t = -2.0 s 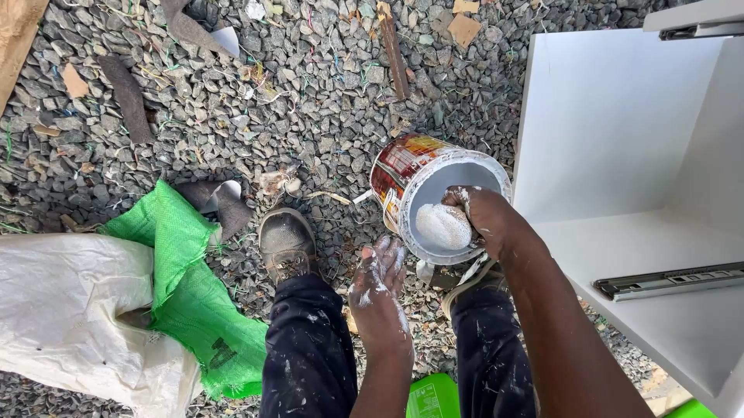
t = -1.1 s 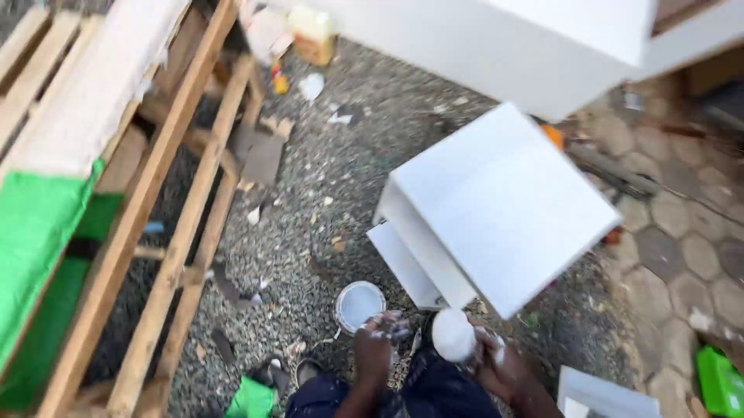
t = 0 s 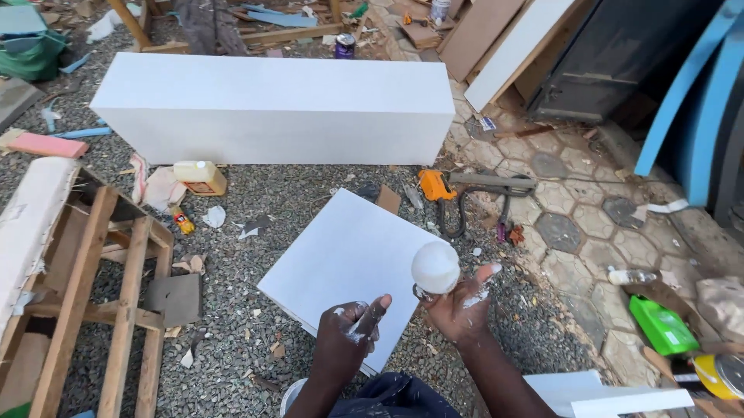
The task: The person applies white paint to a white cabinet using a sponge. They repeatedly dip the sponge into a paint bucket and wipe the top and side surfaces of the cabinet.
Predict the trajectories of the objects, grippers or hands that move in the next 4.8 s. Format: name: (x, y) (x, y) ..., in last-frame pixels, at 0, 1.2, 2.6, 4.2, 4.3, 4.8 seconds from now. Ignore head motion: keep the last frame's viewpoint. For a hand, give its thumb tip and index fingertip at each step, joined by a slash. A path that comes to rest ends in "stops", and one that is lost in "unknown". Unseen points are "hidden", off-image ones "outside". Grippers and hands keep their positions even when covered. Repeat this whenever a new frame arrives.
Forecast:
round paint-soaked sponge: (436, 267) (386, 290) (369, 187) (351, 195) (361, 191) (289, 256)
left hand: (387, 300)/(373, 344) (289, 297)/(320, 303) (252, 266)/(270, 270) (257, 255)/(272, 262) (255, 257)/(269, 262) (244, 249)/(251, 256)
right hand: (493, 266)/(433, 253) (403, 293)/(391, 287) (367, 190)/(369, 189) (358, 193)/(356, 196) (360, 192)/(360, 193) (288, 256)/(287, 257)

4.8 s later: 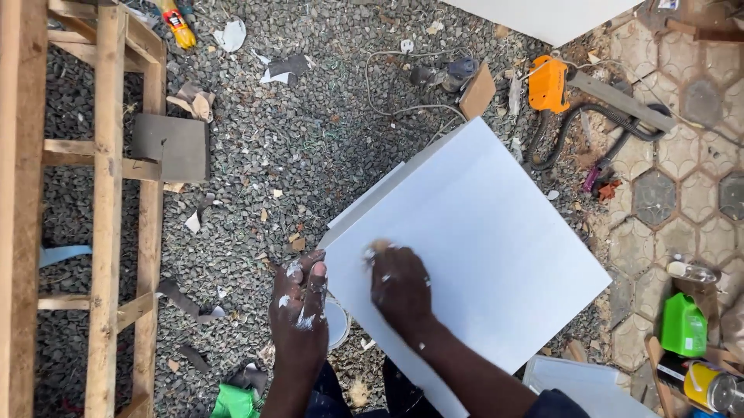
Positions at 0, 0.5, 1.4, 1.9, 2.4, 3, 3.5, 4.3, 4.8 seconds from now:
round paint-soaked sponge: (379, 254) (412, 215) (381, 197) (288, 393) (322, 356) (323, 305) (320, 318) (317, 324) (308, 336)
left hand: (317, 268)/(321, 258) (317, 269)/(313, 251) (264, 318)/(275, 292) outside (305, 379)/(314, 371) (315, 362)/(322, 359) (354, 376)/(343, 354) (303, 364)/(313, 351) (298, 365)/(309, 349)
right hand: (379, 257)/(374, 252) (408, 207)/(415, 204) (377, 195)/(384, 193) (280, 402)/(288, 376) (321, 352)/(325, 341) (322, 310)/(326, 308) (327, 312)/(323, 309) (324, 321)/(319, 317) (314, 330)/(308, 330)

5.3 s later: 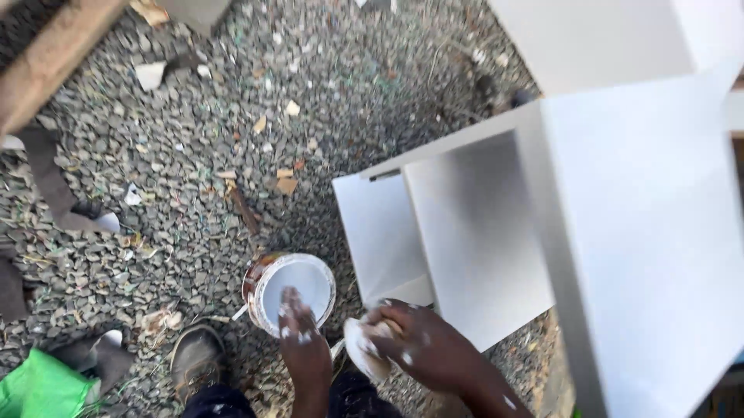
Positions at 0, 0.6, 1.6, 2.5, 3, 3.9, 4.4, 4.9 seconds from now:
round paint-soaked sponge: (367, 346) (507, 184) outside outside (299, 292) (284, 293) (288, 305) (325, 350)
left hand: (300, 310)/(291, 292) (400, 359)/(394, 330) (452, 384)/(439, 352) (362, 379)/(336, 344) (296, 359)/(283, 339) (265, 344)/(262, 338) (260, 355)/(262, 341) (268, 376)/(258, 357)
right hand: (368, 331)/(365, 331) (509, 180)/(520, 179) outside outside (301, 295)/(307, 287) (298, 290)/(292, 284) (300, 290)/(295, 288) (335, 319)/(324, 320)

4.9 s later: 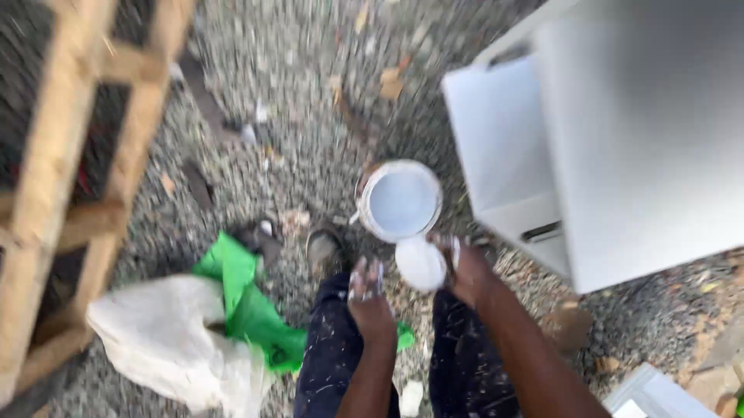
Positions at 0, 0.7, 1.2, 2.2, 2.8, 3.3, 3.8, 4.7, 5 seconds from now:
round paint-soaked sponge: (421, 264) hidden hidden hidden hidden outside outside outside outside
left hand: (370, 279)/(363, 262) outside unknown

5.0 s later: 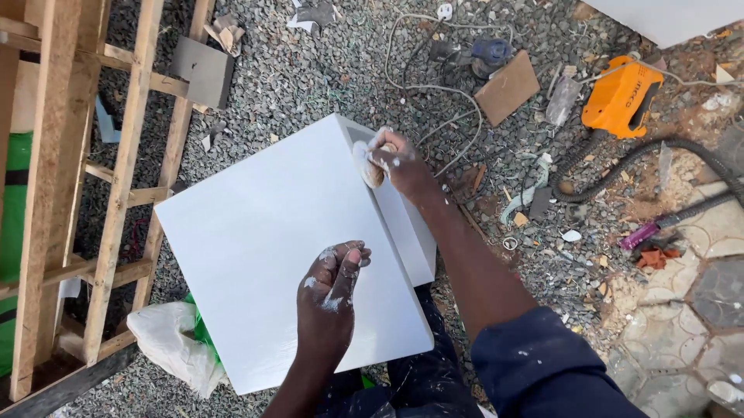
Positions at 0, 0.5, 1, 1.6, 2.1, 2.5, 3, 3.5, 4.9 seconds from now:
round paint-soaked sponge: (369, 164) (437, 334) (382, 192) (399, 247) (440, 326) (423, 213) (350, 164) (429, 385) outside
left hand: (353, 254)/(365, 250) (401, 262)/(406, 258) (405, 285)/(411, 281) (386, 294)/(393, 291) (409, 303)/(413, 297) (386, 296)/(381, 276) (335, 314)/(343, 293) (333, 395)/(349, 366) outside
right hand: (370, 152)/(375, 155) (440, 324)/(441, 320) (404, 188)/(392, 178) (395, 230)/(385, 230) (461, 307)/(445, 302) (430, 211)/(430, 198) (342, 172)/(342, 159) (424, 390)/(429, 378) outside

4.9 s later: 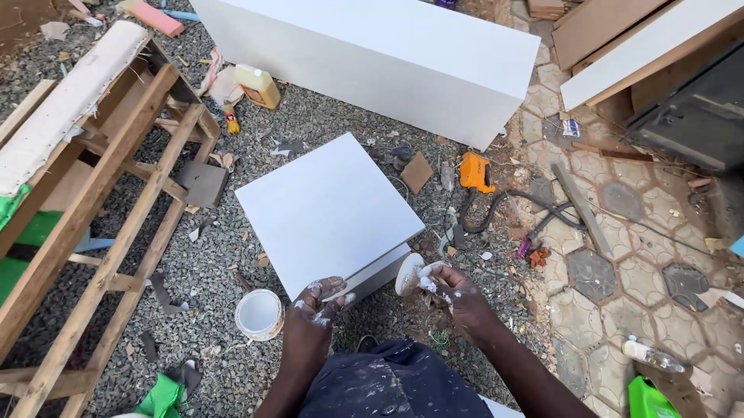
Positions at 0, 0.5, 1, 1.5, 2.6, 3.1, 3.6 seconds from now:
round paint-soaked sponge: (410, 275) (388, 266) (397, 255) (394, 262) (214, 324) (234, 322) (264, 310)
left hand: (343, 297)/(341, 281) (338, 295)/(344, 274) (354, 272)/(350, 260) (348, 269)/(348, 265) (111, 297)/(127, 291) (211, 330)/(219, 331) (268, 348)/(267, 351)
right hand: (430, 278)/(425, 276) (418, 266)/(405, 262) (416, 267)/(411, 262) (415, 270)/(407, 272) (225, 307)/(228, 310) (234, 314)/(241, 319) (262, 310)/(269, 308)

